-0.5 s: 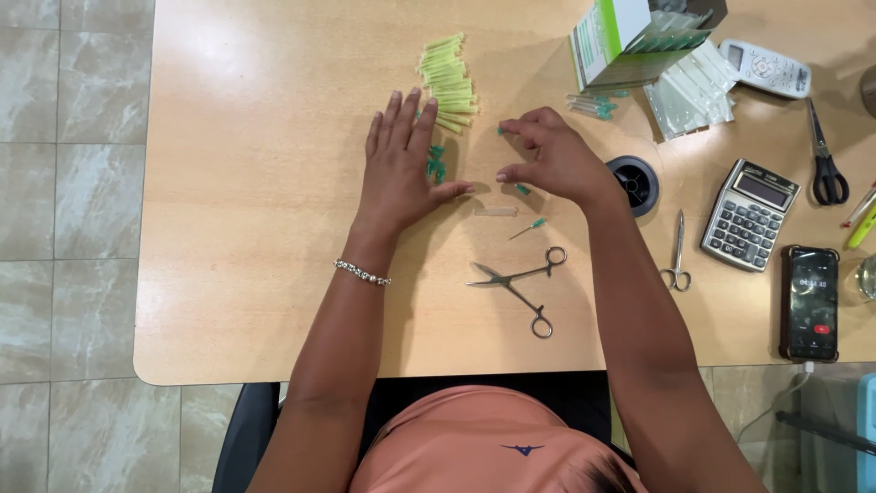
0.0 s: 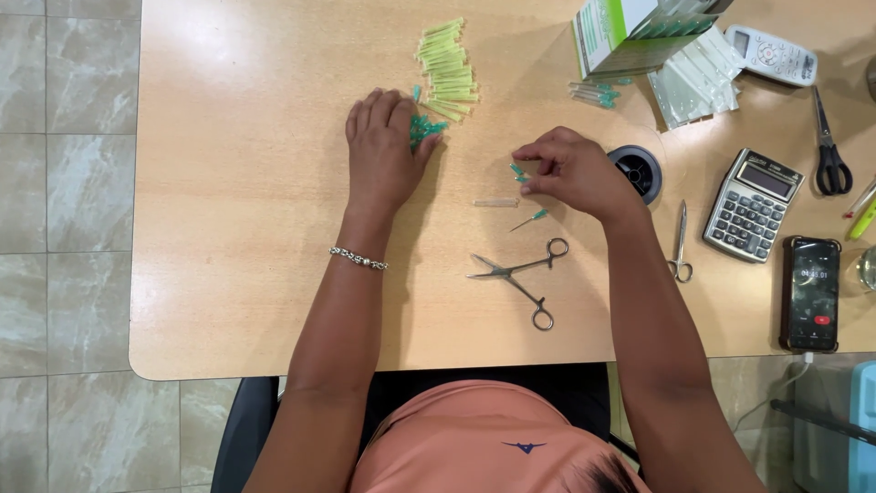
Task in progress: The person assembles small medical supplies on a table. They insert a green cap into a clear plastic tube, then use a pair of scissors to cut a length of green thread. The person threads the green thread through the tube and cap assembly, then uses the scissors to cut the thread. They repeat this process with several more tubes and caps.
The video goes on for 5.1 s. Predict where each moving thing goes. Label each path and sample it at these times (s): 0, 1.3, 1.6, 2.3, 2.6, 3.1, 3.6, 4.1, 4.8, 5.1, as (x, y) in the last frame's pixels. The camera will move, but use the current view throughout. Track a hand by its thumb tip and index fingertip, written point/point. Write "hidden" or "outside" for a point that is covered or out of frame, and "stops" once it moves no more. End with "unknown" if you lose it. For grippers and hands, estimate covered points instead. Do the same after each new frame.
black spool of green thread: (634, 174) (634, 174) (634, 174) (627, 185) (633, 160) (600, 132) (699, 122) (794, 130) (696, 123) (730, 127)
pile of green caps: (423, 130) (407, 129) stops
left hand: (436, 135)/(411, 102) (410, 130)/(402, 100) (497, 208)/(503, 181) (522, 214)/(520, 207) (549, 220)/(545, 198) (558, 211)/(542, 157) (491, 161)/(493, 158) (398, 124)/(400, 126) (632, 203)/(607, 146) (570, 150)/(573, 159)
right hand: (525, 190)/(515, 159) (507, 163)/(506, 132) (564, 219)/(565, 197) (616, 189)/(649, 168) (628, 162)/(665, 146) (616, 130)/(581, 132) (721, 122)/(668, 125) (817, 137)/(756, 122) (717, 127)/(652, 126) (749, 130)/(696, 133)

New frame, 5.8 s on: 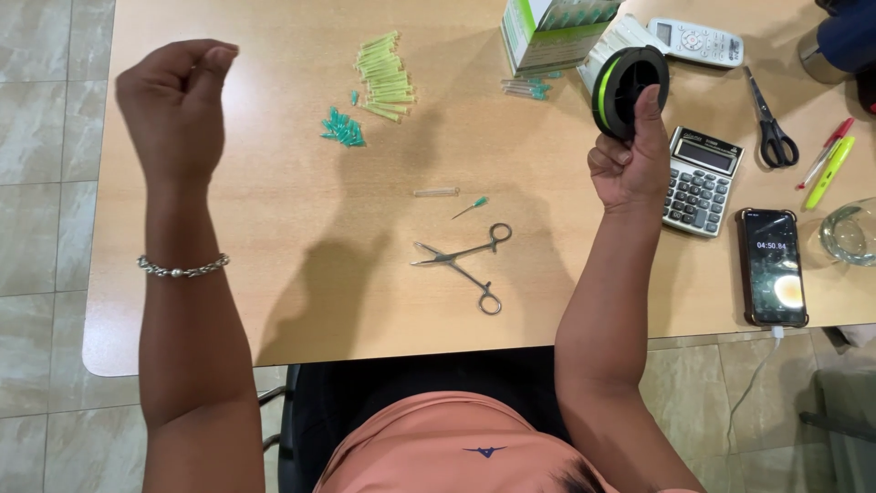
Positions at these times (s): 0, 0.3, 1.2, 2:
black spool of green thread: (630, 93) (619, 94) (609, 87) (636, 85)
left hand: (229, 52)/(234, 50) (196, 60)/(203, 59) (498, 175)/(491, 175) (92, 122)/(89, 129)
right hand: (651, 90)/(628, 104) (639, 91)/(622, 106) (627, 85)/(609, 90) (617, 93)/(631, 85)

